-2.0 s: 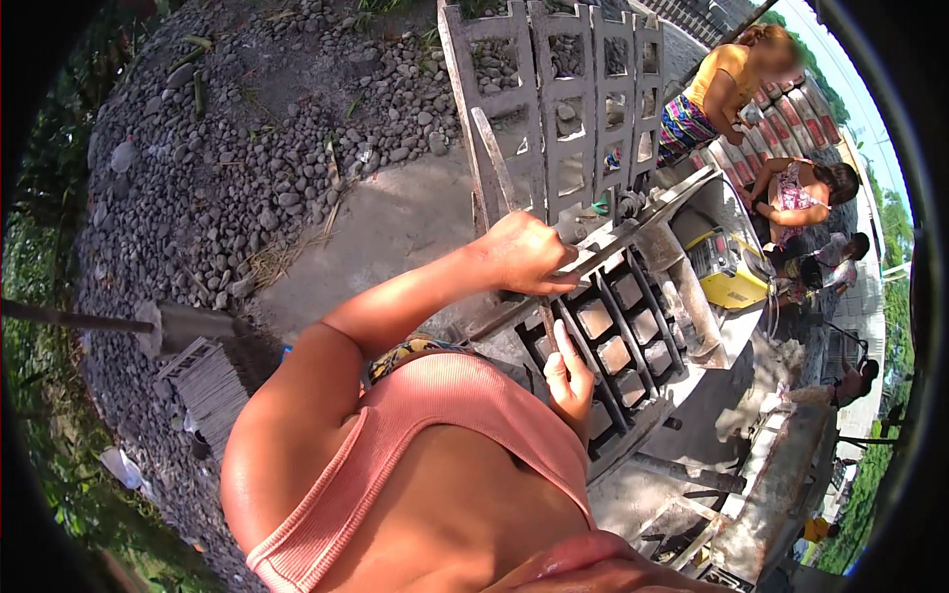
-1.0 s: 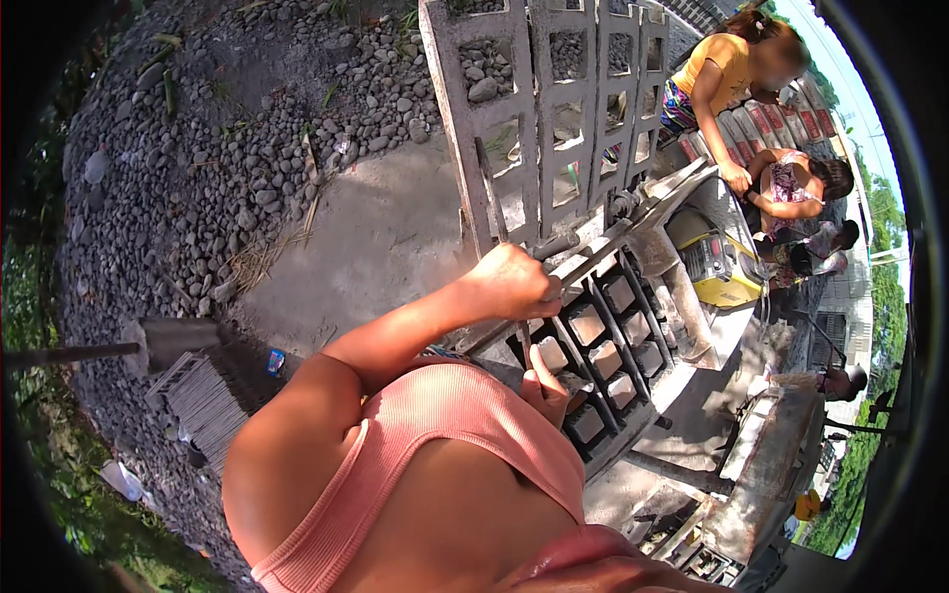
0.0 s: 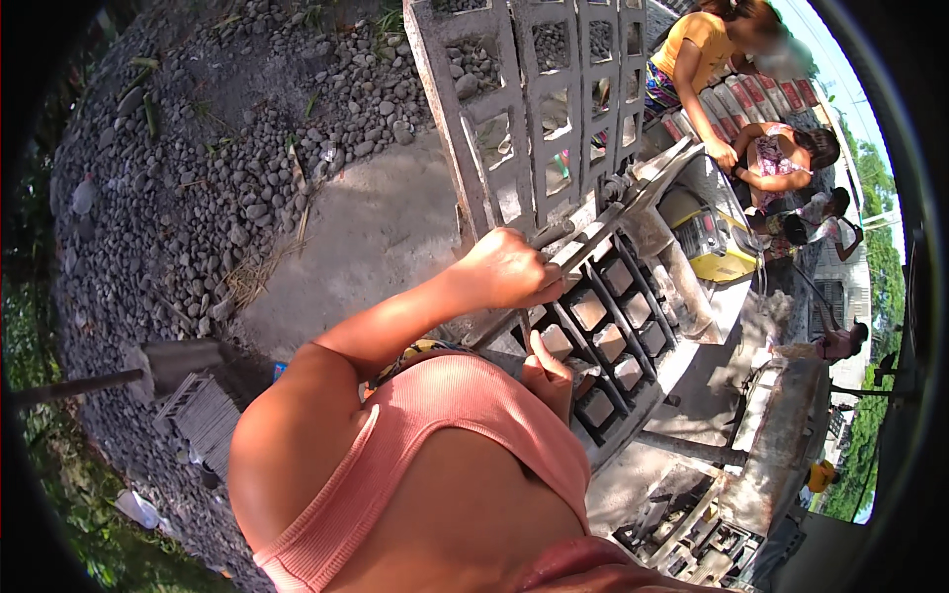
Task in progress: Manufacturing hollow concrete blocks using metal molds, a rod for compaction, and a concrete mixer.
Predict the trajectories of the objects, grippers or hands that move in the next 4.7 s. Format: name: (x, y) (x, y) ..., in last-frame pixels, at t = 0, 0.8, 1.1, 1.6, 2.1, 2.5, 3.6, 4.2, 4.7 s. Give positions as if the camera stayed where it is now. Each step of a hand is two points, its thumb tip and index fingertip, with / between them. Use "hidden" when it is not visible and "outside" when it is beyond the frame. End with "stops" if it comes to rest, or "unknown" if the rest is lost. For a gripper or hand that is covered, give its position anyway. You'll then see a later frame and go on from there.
long flat metal bar: (501, 240) (499, 250) (530, 221) (532, 212) (534, 246) (542, 256) (528, 236) (530, 229) (528, 225)
left hand: (554, 280)/(530, 275) (550, 282)/(526, 279) (572, 266)/(549, 252) (574, 255)/(551, 245) (580, 282)/(557, 273) (583, 295)/(561, 286) (581, 231)/(546, 233) (579, 276)/(546, 273) (561, 271)/(536, 259)
right hand: (528, 357)/(530, 333) (524, 360)/(527, 336) (537, 332)/(543, 308) (539, 319)/(543, 295) (557, 332)/(557, 313) (552, 343)/(552, 323) (554, 333)/(549, 297) (548, 316)/(533, 298) (531, 295)/(527, 289)

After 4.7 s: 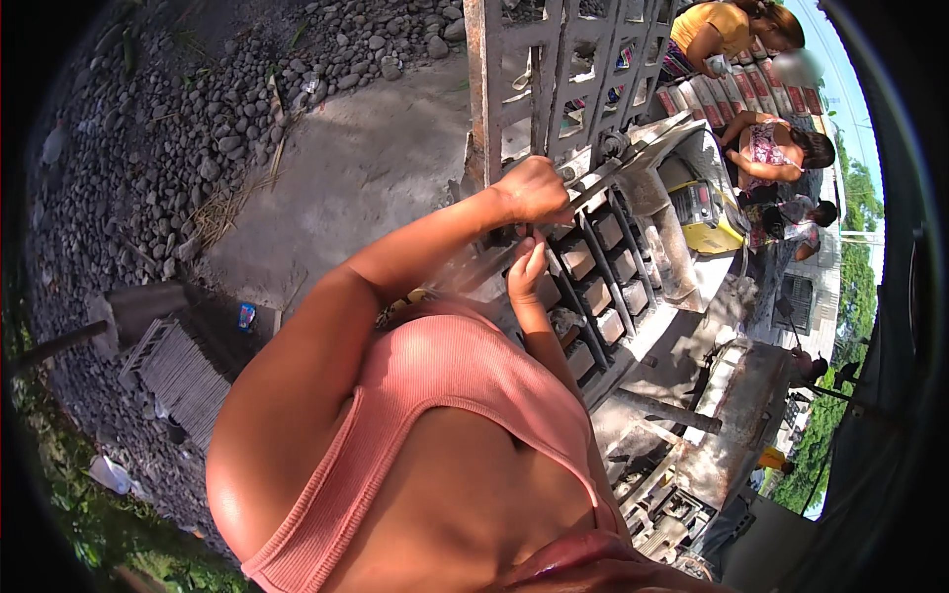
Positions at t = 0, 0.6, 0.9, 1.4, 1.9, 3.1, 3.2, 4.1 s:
long flat metal bar: (537, 166) (576, 178) (550, 177) (569, 171) (595, 172) (634, 136) (580, 119) (586, 137)
left hand: (566, 217)/(541, 202) (637, 205)/(594, 197) (608, 211)/(573, 204) (629, 179)/(588, 177) (672, 175)/(629, 190) (675, 96)/(642, 138) (606, 77)/(589, 119) (630, 106)/(602, 147)
right hand: (530, 238)/(525, 231) (592, 262)/(569, 259) (565, 260)/(542, 259) (579, 244)/(557, 235) (682, 329)/(664, 252) (863, 341)/(782, 344) (767, 218)/(695, 252) (772, 384)/(699, 364)

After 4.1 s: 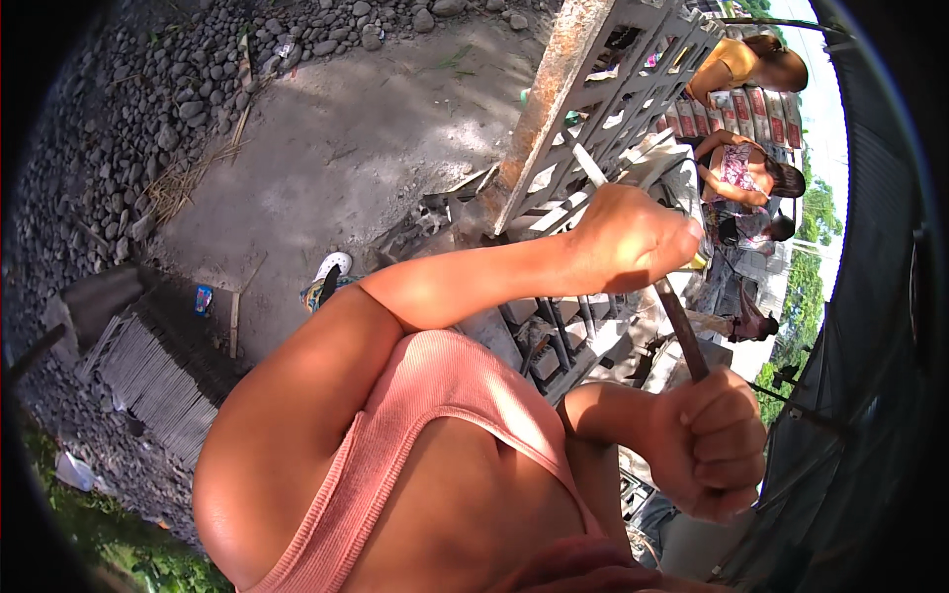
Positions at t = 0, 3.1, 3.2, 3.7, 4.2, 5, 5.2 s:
long flat metal bar: (649, 259) (517, 205) (518, 200) (516, 204) (517, 202) (536, 232) (521, 225)
left hand: (686, 226)/(641, 238) (564, 164)/(521, 167) (563, 165)/(522, 167) (562, 166)/(523, 167) (566, 167)/(525, 170) (565, 205)/(530, 191) (549, 251)/(520, 237)

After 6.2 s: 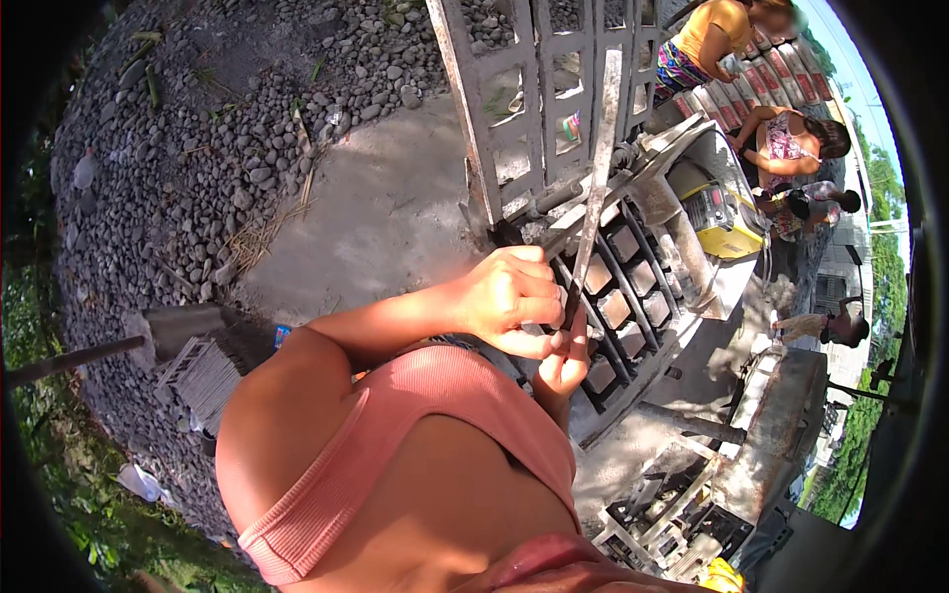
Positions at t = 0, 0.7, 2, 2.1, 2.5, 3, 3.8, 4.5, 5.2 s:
long flat metal bar: (595, 205) (655, 208) (580, 199) (652, 199) (610, 185) (651, 224) (639, 231) (541, 253) (554, 252)
left hand: (552, 333)/(549, 318) (551, 352)/(550, 336) (541, 336)/(534, 326) (541, 335)/(534, 327) (525, 320)/(517, 313) (506, 317)/(500, 315) (529, 355)/(523, 349) (529, 334)/(524, 329) (571, 275)/(577, 261)
right hand: (559, 335)/(574, 304) (580, 326)/(607, 296) (585, 333)/(600, 301) (601, 334)/(616, 300) (600, 338)/(616, 303) (608, 330)/(625, 298) (611, 309)/(621, 277) (562, 344)/(562, 304) (574, 344)/(578, 307)

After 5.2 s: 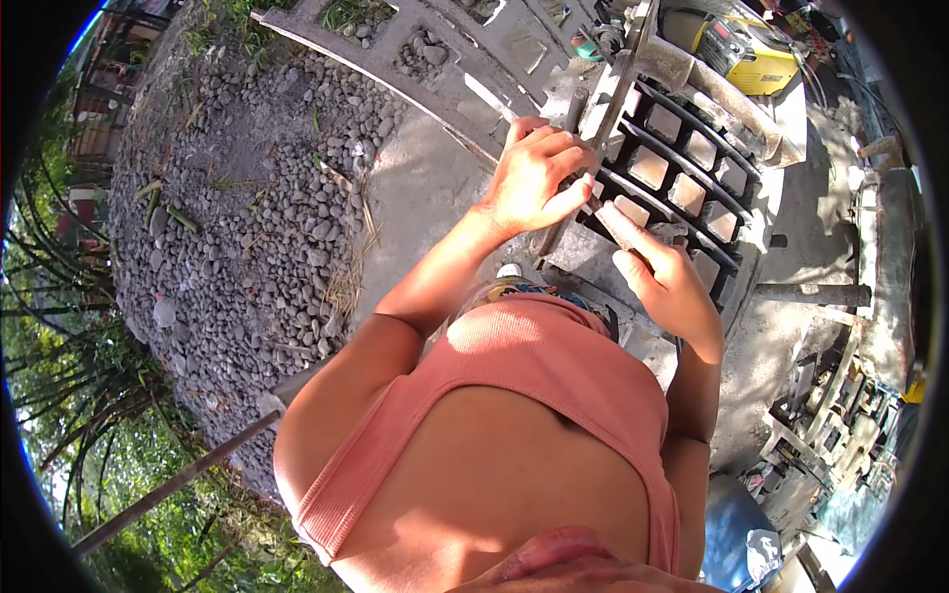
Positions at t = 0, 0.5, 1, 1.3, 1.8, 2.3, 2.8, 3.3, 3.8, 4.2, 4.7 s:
long flat metal bar: (556, 168) (589, 177) (561, 151) (557, 146) (551, 180) (598, 214) (545, 158) (537, 151) (547, 164) (552, 204) (594, 238)
left hand: (587, 181)/(587, 164) (607, 160)/(571, 168) (572, 121)/(546, 149) (563, 107)/(536, 138) (571, 146)/(543, 170) (624, 187)/(594, 205) (564, 128)/(542, 151) (544, 115)/(538, 148) (534, 117)/(532, 155) (540, 147)/(529, 187) (612, 221)/(583, 228)
right hand: (625, 252)/(612, 210) (681, 239)/(669, 213) (660, 225)/(653, 203) (668, 230)/(661, 202) (627, 254)/(624, 235) (736, 388)/(663, 364) (610, 227)/(611, 257) (575, 218)/(589, 252) (586, 209)/(597, 247) (580, 290)/(609, 307) (639, 312)/(631, 304)

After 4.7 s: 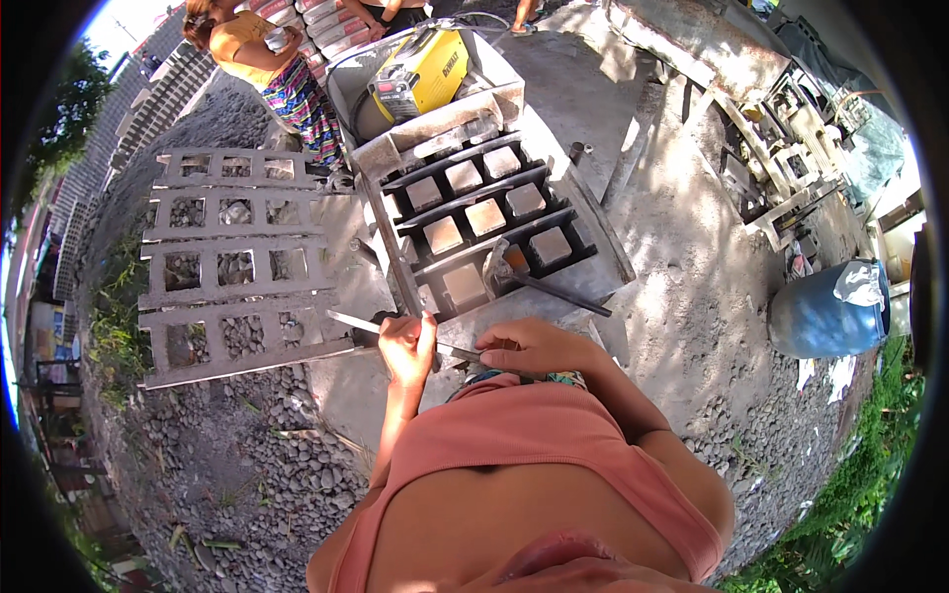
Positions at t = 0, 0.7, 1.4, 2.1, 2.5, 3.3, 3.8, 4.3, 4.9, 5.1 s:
long flat metal bar: (423, 342) (397, 328) (345, 281) (596, 279) (620, 286) (656, 287) (646, 243) (658, 195) (761, 153) (767, 146)
hammer with dark handle: (544, 286) (544, 286) (544, 286) (544, 286) (544, 286) (525, 287) (522, 291) (518, 293) (586, 267) (681, 129)
left hand: (429, 315)/(420, 339) (439, 341)/(432, 335) (423, 373)/(415, 350) (499, 331)/(512, 305) (591, 354)/(601, 332) (552, 292)/(537, 294) (546, 293)/(533, 301) (532, 288)/(520, 303) (581, 265)/(560, 277) (675, 145)/(658, 154)
right hand: (488, 354)/(489, 351) (473, 345)/(491, 352) (434, 333)/(448, 340) (596, 368)/(596, 391) (638, 342)/(637, 365) (684, 346)/(671, 373) (677, 290)/(670, 318) (690, 241)/(686, 262) (774, 194)/(770, 209) (762, 181)/(761, 196)

